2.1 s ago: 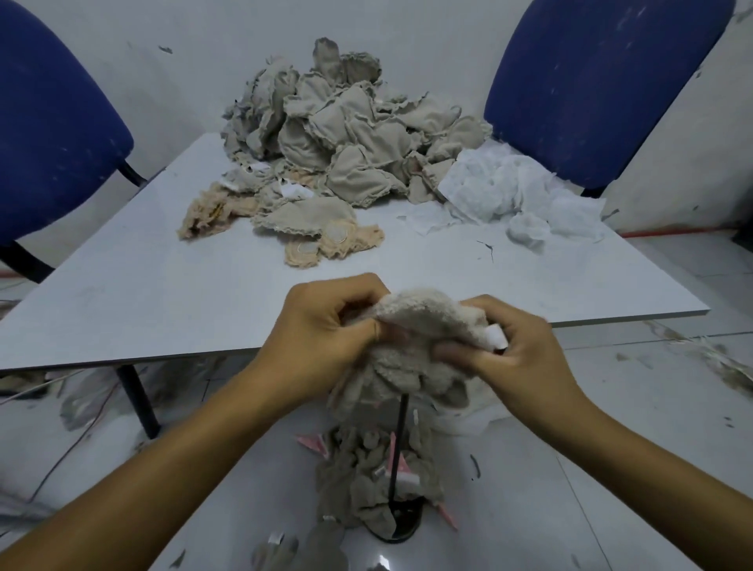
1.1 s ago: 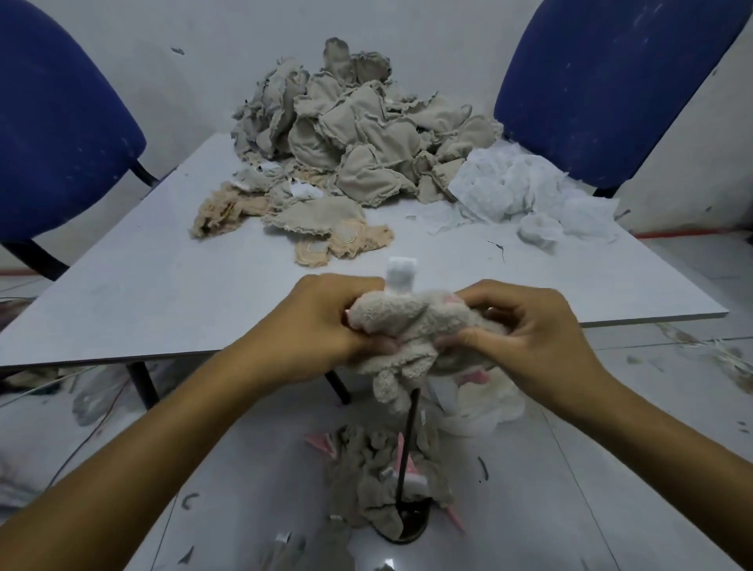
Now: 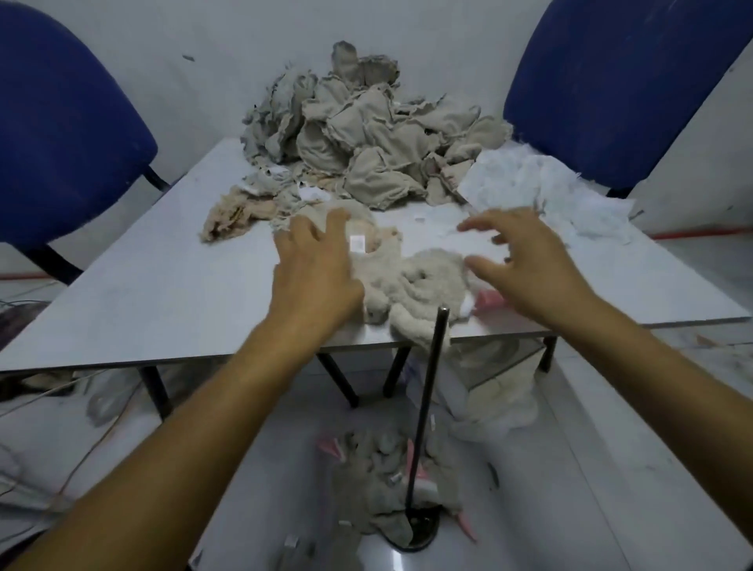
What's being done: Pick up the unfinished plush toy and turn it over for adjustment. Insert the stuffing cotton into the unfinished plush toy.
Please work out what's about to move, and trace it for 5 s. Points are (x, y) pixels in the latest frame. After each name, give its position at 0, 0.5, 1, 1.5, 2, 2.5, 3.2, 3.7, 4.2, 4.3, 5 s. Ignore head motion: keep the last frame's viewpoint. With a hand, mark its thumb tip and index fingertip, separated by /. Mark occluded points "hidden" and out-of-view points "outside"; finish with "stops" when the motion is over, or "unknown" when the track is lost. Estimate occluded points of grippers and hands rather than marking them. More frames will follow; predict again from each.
grey plush elephant with pink hat: (409, 288) (433, 290) (426, 283) (430, 284) (422, 301) (401, 309) (406, 307) stops
wad of white stuffing cotton: (438, 220) (438, 220) (438, 220) (471, 225) (441, 221) (428, 270) (429, 271) (421, 271) (440, 272) (424, 266) (416, 272)
left hand: (347, 279)/(348, 221) (420, 282)/(414, 272) (414, 275)/(418, 271) (416, 274)/(420, 273) (417, 267)/(423, 273) (403, 273)/(408, 260) (413, 267)/(410, 257) (413, 262)/(408, 254) (414, 262)/(409, 254) (413, 262)/(408, 254) (400, 264)/(401, 253)
right hand: (464, 253)/(458, 220) (491, 256)/(478, 243) (455, 249)/(455, 218) (462, 246)/(485, 234) (426, 248)/(428, 197) (418, 284)/(418, 272) (422, 275)/(432, 301) (425, 279)/(421, 267) (424, 275)/(430, 258) (427, 271)/(428, 267) (421, 276)/(407, 256)

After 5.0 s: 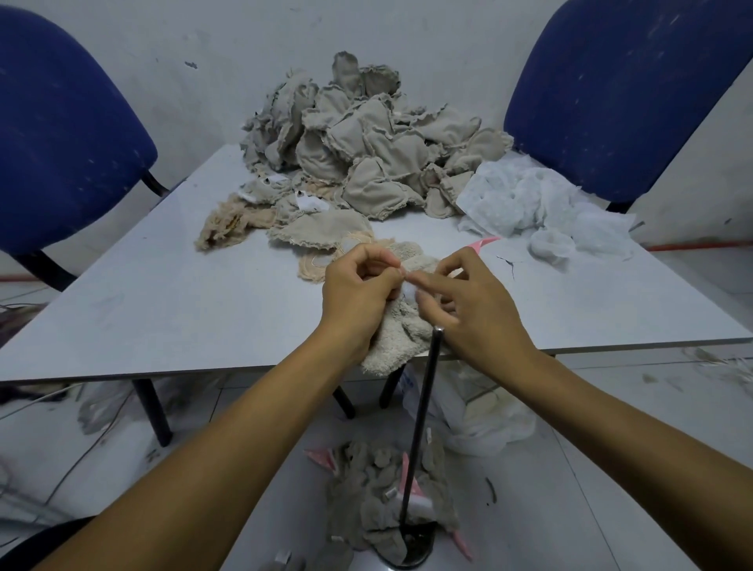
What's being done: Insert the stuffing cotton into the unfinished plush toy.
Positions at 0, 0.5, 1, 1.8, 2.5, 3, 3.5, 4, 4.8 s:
grey plush elephant with pink hat: (402, 318) (402, 317) (402, 317) (405, 315) (421, 295) (405, 304) (407, 291) (406, 303) (369, 520)
left hand: (397, 277)/(397, 267) (404, 275)/(401, 266) (406, 275)/(401, 267) (404, 276)/(401, 268) (419, 295)/(413, 252) (420, 264)/(408, 206) (410, 243)/(382, 231) (404, 270)/(385, 266) (370, 294)/(387, 274)
right hand: (418, 291)/(403, 270) (413, 294)/(413, 278) (418, 291)/(412, 277) (418, 292)/(415, 278) (428, 294)/(441, 245) (438, 260)/(431, 194) (448, 217)/(457, 147) (447, 274)/(434, 185) (424, 301)/(417, 254)

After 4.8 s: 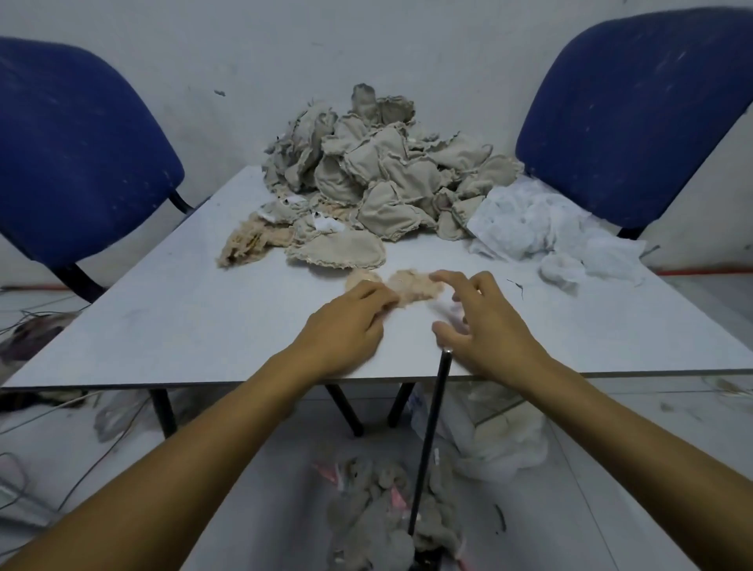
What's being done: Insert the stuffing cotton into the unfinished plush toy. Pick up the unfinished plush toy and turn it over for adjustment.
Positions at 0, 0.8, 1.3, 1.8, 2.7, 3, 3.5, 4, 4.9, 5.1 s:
small tan plush piece: (402, 285) (431, 297) (433, 308) (446, 316) (453, 345) (453, 363) (456, 337) (448, 316) (292, 528) (292, 528)
small tan plush piece: (427, 286) (427, 286) (427, 286) (427, 286) (427, 286) (427, 286) hidden hidden (420, 324) (422, 328)
left hand: (381, 313)/(398, 295) (415, 298)/(417, 295) (416, 297)/(426, 296) (447, 335)/(435, 318) (426, 339)/(424, 336) (424, 354)/(423, 357) (430, 346)/(430, 338) (439, 290)/(442, 293) (418, 323)/(421, 305) (416, 326)/(430, 317)
right hand: (434, 322)/(428, 276) (421, 316)/(418, 268) (435, 321)/(440, 304) (455, 326)/(455, 321) (457, 346)/(460, 340) (454, 371)/(450, 358) (466, 341)/(473, 341) (451, 315)/(462, 319) (437, 342)/(427, 318) (433, 340)/(423, 320)

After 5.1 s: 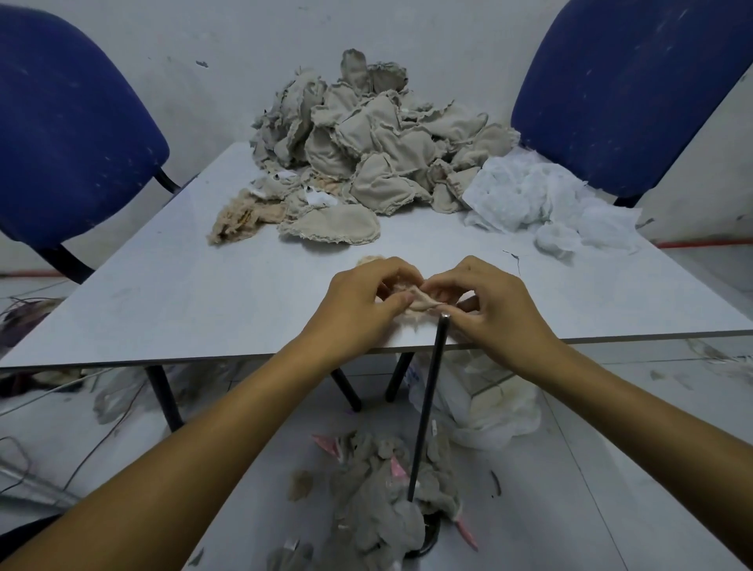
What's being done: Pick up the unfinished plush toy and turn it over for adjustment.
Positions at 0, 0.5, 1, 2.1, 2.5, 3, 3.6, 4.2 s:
small tan plush piece: (419, 299) (423, 308) (438, 299) (446, 324) (441, 331) (425, 285) (389, 314) hidden
small round tan plush piece: (368, 261) (368, 261) (368, 261) (368, 261) (368, 261) (368, 261) (379, 278) (387, 290)
left hand: (412, 296)/(426, 287) (415, 320)/(407, 316) (432, 304)/(420, 301) (433, 312)/(423, 309) (411, 368)/(412, 387) (401, 287)/(405, 245) (381, 296)/(405, 289) (394, 299)/(379, 290)
right hand: (430, 309)/(420, 290) (424, 310)/(432, 299) (455, 284)/(463, 298) (440, 325)/(450, 328) (439, 350)/(457, 347) (431, 286)/(434, 295) (435, 285)/(420, 260) (423, 294)/(397, 286)

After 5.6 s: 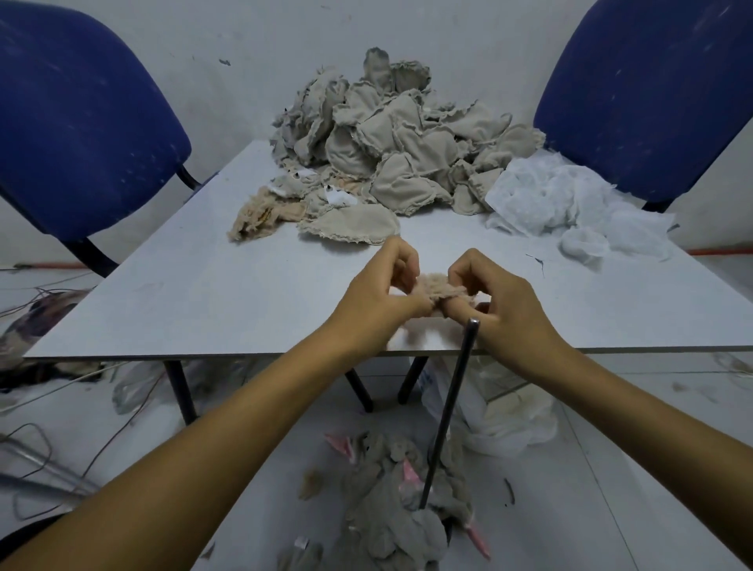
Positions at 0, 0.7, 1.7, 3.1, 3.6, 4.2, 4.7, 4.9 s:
small round tan plush piece: (438, 290) (333, 514) stops
unstuffed grey plush toy shell: (352, 224) (352, 224) (424, 268) (443, 322) (427, 314) (453, 296) (472, 311) (473, 345)
left hand: (425, 302)/(418, 278) (377, 272)/(360, 229) (409, 207)/(411, 216) (422, 276)/(436, 274) (423, 272)/(424, 287) (444, 275)/(436, 268) (472, 313)/(451, 318) (447, 359)/(445, 358)
right hand: (444, 299)/(455, 293) (450, 294)/(431, 295) (439, 283)/(432, 283) (438, 330)/(431, 301) (444, 323)/(443, 313) (466, 322)/(464, 306) (472, 337)/(489, 324) (465, 371)/(486, 358)

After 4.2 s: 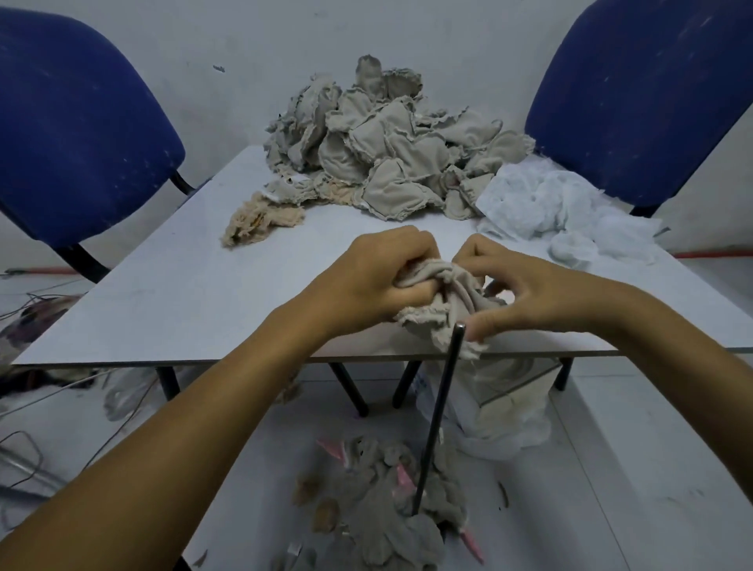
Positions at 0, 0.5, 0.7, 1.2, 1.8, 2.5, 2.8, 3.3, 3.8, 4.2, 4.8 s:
unstuffed grey plush toy shell: (441, 300) (458, 316) (461, 351) (482, 274) (459, 299) (449, 314) (459, 312) (456, 282) (462, 366) (453, 369) (445, 359)
left hand: (432, 280)/(424, 273) (458, 318)/(436, 322) (435, 363)/(431, 362) (453, 290)/(440, 273) (441, 286)/(432, 290) (444, 292)/(425, 296) (448, 295)/(445, 295) (429, 286)/(423, 274) (430, 382)/(424, 393) (420, 408)/(417, 408) (422, 409)/(434, 397)
right hand: (452, 326)/(451, 310) (459, 341)/(475, 328) (452, 375)/(473, 361) (466, 275)/(485, 271) (458, 295)/(473, 303) (465, 288)/(440, 301) (459, 291)/(474, 308) (465, 289)/(474, 290) (461, 400)/(452, 391) (442, 423)/(441, 402) (450, 405)/(435, 407)

